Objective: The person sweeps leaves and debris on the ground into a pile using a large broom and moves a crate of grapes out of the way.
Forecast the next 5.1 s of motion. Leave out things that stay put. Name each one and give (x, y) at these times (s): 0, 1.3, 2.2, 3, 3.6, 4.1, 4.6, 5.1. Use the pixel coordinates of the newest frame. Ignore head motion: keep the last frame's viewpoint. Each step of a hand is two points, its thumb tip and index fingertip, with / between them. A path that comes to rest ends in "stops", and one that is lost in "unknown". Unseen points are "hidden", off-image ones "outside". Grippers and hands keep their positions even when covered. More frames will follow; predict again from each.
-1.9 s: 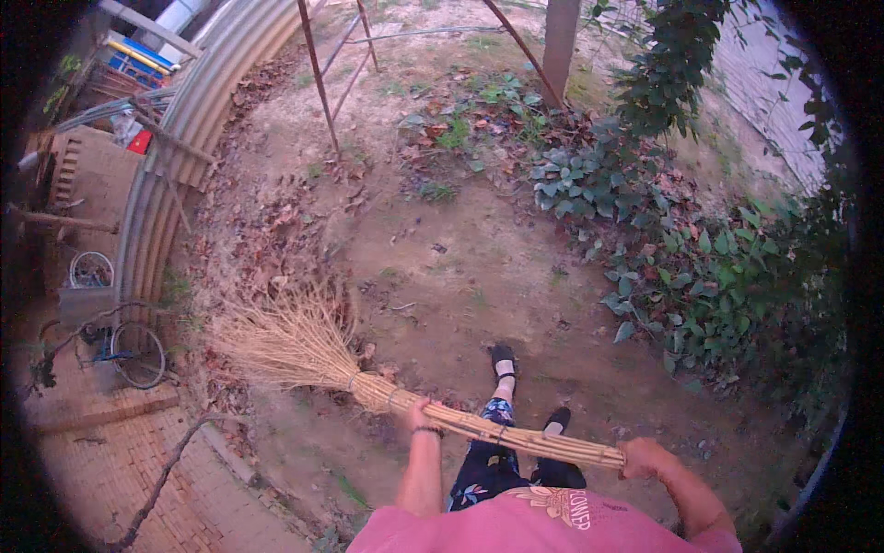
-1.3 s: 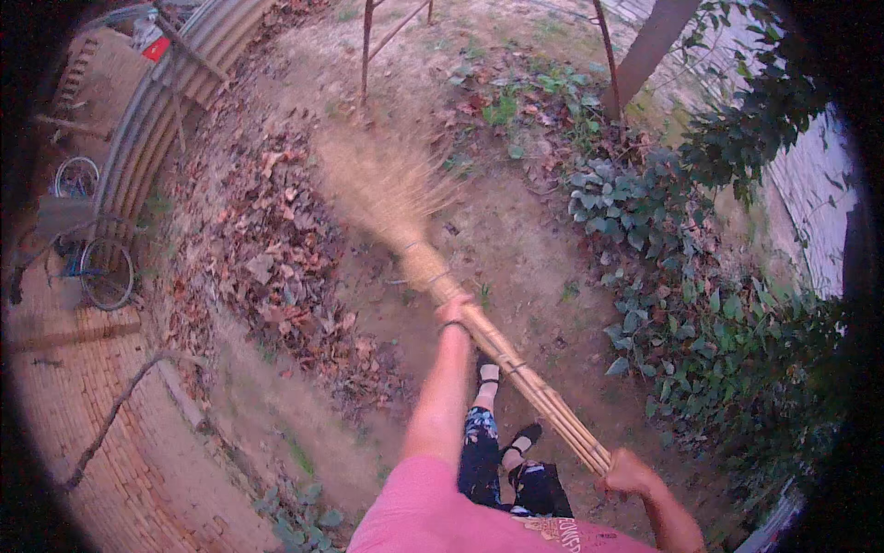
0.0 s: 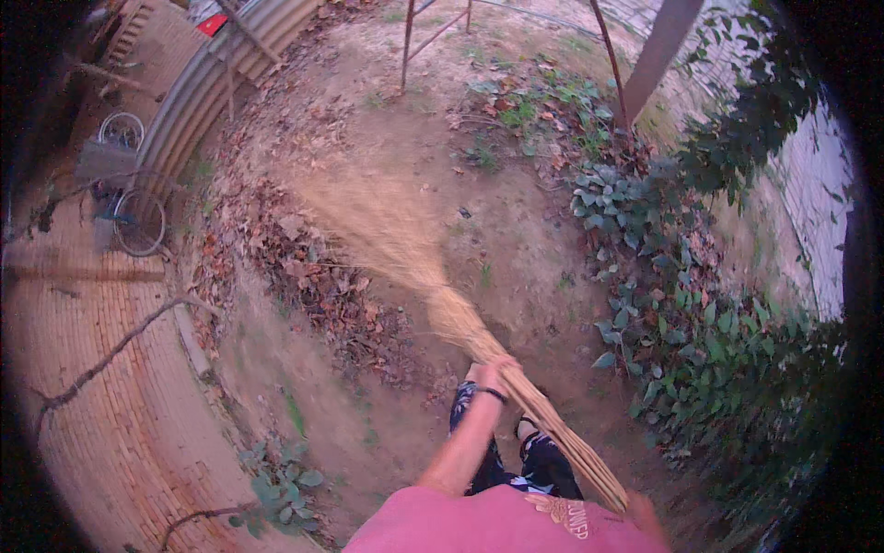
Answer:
large bamboo twig broom: (456, 318) (388, 351) (430, 250) (302, 137) (403, 269) (474, 157) (359, 93) (392, 238)
left hand: (502, 359)/(501, 359) (429, 350)/(437, 346) (471, 255)/(483, 264) (331, 159)/(333, 170) (476, 274)/(477, 284) (506, 179)/(512, 186) (388, 118)/(387, 124) (455, 235)/(457, 243)
right hand: (610, 510)/(621, 499) (663, 273)/(650, 259) (653, 185)/(646, 167) (429, 224)/(443, 216) (669, 243)/(666, 221) (666, 120)/(655, 101) (508, 169)/(514, 150) (632, 202)/(619, 186)

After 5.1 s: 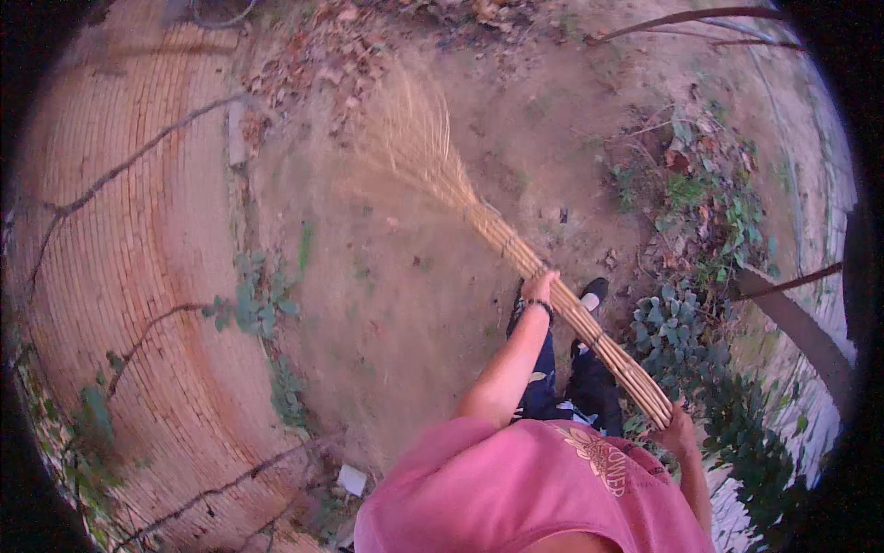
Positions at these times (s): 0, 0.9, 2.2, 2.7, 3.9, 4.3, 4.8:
large bamboo twig broom: (500, 235) (518, 177) (503, 223) (619, 162) (590, 149) (573, 73) (481, 131)
left hand: (553, 274)/(548, 277) (549, 224)/(543, 226) (560, 248)/(563, 254) (650, 214)/(644, 220) (626, 207)/(622, 214) (643, 160)/(636, 164) (529, 165)/(529, 171)
right hand: (652, 431)/(664, 407) (614, 426)/(634, 406) (679, 421)/(690, 397) (685, 418)/(693, 410) (708, 408)/(695, 409) (668, 366)/(674, 368) (639, 362)/(648, 345)

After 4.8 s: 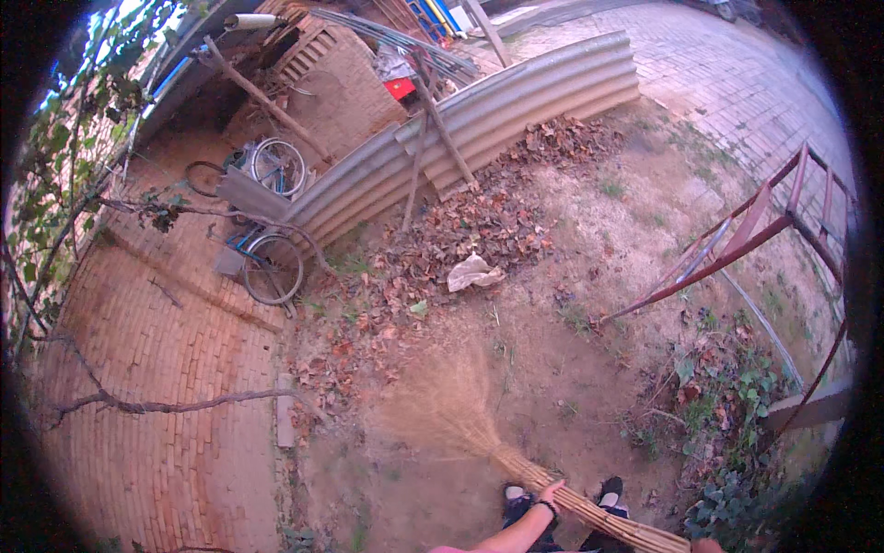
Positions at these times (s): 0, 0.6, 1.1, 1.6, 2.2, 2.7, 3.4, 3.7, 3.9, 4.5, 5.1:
large bamboo twig broom: (522, 470) (437, 462) (500, 370) (492, 390) (526, 446) (489, 449) (358, 417) (384, 416) (392, 421) (364, 424) (364, 424)
left hand: (563, 479)/(563, 483) (467, 471)/(479, 474) (524, 395)/(526, 403) (523, 427)/(523, 428) (554, 470)/(557, 476) (530, 474)/(531, 478) (399, 422)/(407, 427) (429, 438)/(430, 441) (422, 470)/(425, 469) (370, 429)/(376, 431) (373, 429)/(380, 433)
right hand: outside/(684, 551) (555, 490)/(558, 477) (540, 552)/(563, 538) outside outside outside (393, 462)/(396, 446) outside outside outside outside

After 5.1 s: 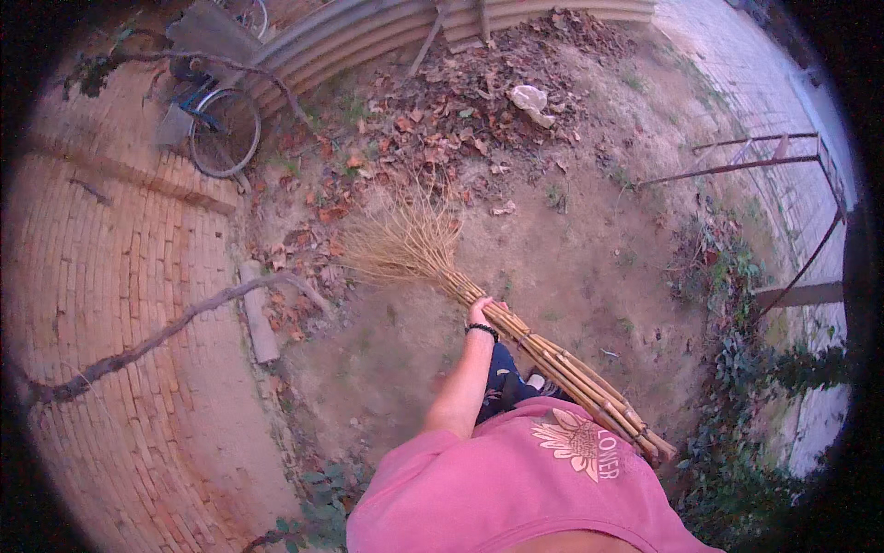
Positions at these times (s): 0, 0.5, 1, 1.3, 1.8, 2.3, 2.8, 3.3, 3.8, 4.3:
large bamboo twig broom: (467, 293) (471, 294) (467, 283) (461, 316) (389, 381) (345, 327) (349, 366) (344, 350) (347, 331) (341, 334)
left hand: (486, 297)/(494, 300) (502, 293)/(504, 296) (531, 300)/(531, 305) (536, 344)/(538, 340) (434, 372)/(441, 367) (397, 333)/(401, 332) (378, 369)/(384, 369) (396, 353)/(398, 355) (375, 339)/(380, 342) (386, 339)/(388, 343)
right hand: (633, 441)/(653, 427) (689, 423)/(699, 402) (697, 425)/(705, 398) (716, 405)/(720, 400) (609, 344)/(604, 336) (582, 362)/(585, 347) (521, 368)/(515, 358) (536, 389)/(532, 366) (488, 365)/(488, 350) (525, 366)/(523, 348)

